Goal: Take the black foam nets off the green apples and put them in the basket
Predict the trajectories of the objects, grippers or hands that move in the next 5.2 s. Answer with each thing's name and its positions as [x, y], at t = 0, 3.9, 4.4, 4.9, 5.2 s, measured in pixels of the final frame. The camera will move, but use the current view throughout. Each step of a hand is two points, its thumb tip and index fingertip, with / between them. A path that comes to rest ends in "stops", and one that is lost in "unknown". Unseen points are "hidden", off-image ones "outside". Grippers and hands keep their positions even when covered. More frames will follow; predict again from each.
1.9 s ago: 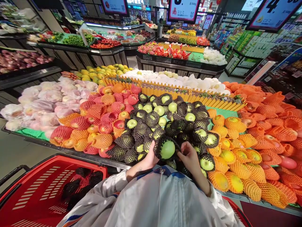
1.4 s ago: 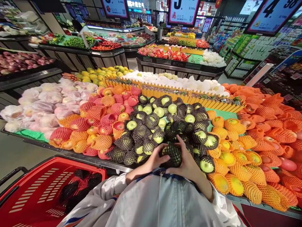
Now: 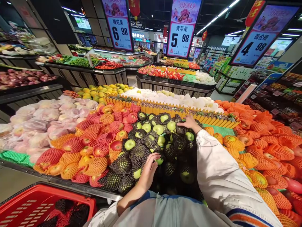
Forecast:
black foam net: hidden [171, 175] [175, 172] [177, 174] [179, 176]
left hand: [156, 161]/[161, 159] [159, 168]/[168, 170] [162, 166]/[171, 168] [173, 171]/[168, 167] [167, 165]/[162, 169]
right hand: [179, 123]/[182, 119] [183, 181]/[173, 162] [181, 174]/[176, 161] unknown

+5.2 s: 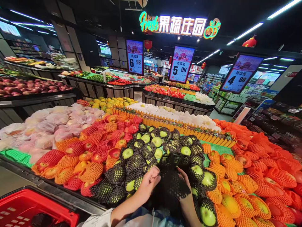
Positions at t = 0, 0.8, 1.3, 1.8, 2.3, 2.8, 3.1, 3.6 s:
black foam net: [172, 187] [166, 196] [161, 187] [179, 136] [174, 133] [168, 143] [168, 143] hidden
green apple: [167, 179] [170, 190] [167, 185] [180, 133] [170, 137] [167, 141] [167, 141] hidden
left hand: [161, 175]/[156, 180] [167, 214]/[169, 173] [163, 202]/[161, 172] [158, 181]/[158, 165] [149, 174]/[150, 165] [132, 167]/[133, 161] [118, 174]/[118, 169] outside
right hand: [173, 185]/[178, 170] [173, 194]/[173, 177] [160, 205]/[170, 171] [176, 139]/[182, 129] [167, 144]/[172, 133] [197, 209]/[176, 184] outside/[182, 193] outside/[172, 218]

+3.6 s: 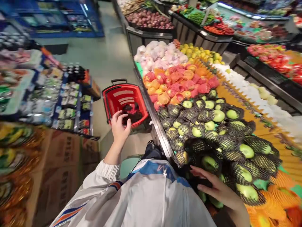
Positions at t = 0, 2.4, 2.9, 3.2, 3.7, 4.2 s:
bunch of black foam nets: [132, 113] hidden hidden [182, 134] [188, 144] [195, 136]
black foam net: hidden hidden hidden hidden [232, 169] [198, 141]
right hand: [198, 185]/[191, 167] [253, 157]/[262, 161] [190, 150]/[201, 150] [184, 146]/[185, 150] [223, 165]/[231, 170] [187, 138]/[195, 133]

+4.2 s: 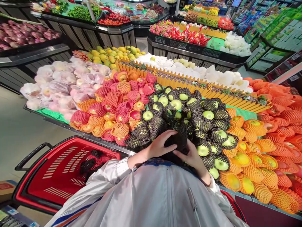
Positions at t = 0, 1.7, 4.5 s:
bunch of black foam nets: [177, 140] [183, 154] [183, 154]
black foam net: [183, 145] hidden [216, 106]
left hand: [175, 145]/[178, 134] [173, 148]/[171, 147] unknown

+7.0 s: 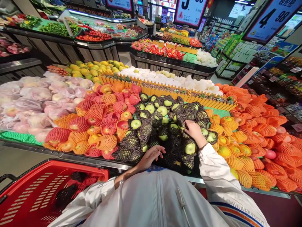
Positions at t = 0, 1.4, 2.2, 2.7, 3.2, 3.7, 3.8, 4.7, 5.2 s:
bunch of black foam nets: [170, 154] [170, 154] [170, 154] [170, 154] [170, 154] [163, 144] [161, 145] [159, 148] [154, 148]
black foam net: hidden hidden hidden hidden hidden hidden hidden [164, 149] [168, 158]
left hand: [160, 151]/[165, 150] [160, 153]/[164, 152] [159, 151]/[161, 150] [160, 153]/[163, 152] [167, 165]/[170, 162] [156, 148]/[155, 141] [154, 149]/[153, 142] [161, 159]/[162, 149] [162, 162]/[163, 158]
right hand: [186, 129]/[184, 125] [209, 145]/[207, 131] [191, 118]/[201, 112] [214, 159]/[214, 146] [205, 157]/[208, 151] [175, 144]/[173, 141] [173, 143]/[171, 137] [169, 156]/[167, 158] [166, 157]/[166, 154]

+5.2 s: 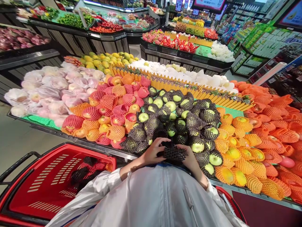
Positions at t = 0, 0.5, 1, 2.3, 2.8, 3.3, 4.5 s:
black foam net: [174, 153] [178, 147] [185, 144] [190, 105] [173, 148] [169, 147] [164, 148]
green apple: hidden hidden hidden [184, 103] [162, 144] [160, 145] [169, 148]
left hand: [168, 157]/[169, 153] [167, 151]/[165, 150] [170, 159]/[172, 152] [164, 151]/[167, 144] [160, 152]/[164, 138] [164, 161]/[164, 143] [161, 150]/[171, 143]
right hand: [173, 152]/[172, 150] [179, 148]/[181, 145] [187, 139]/[173, 142] [188, 108]/[192, 107] [168, 147]/[171, 151] [160, 148]/[151, 143] [173, 159]/[171, 135]

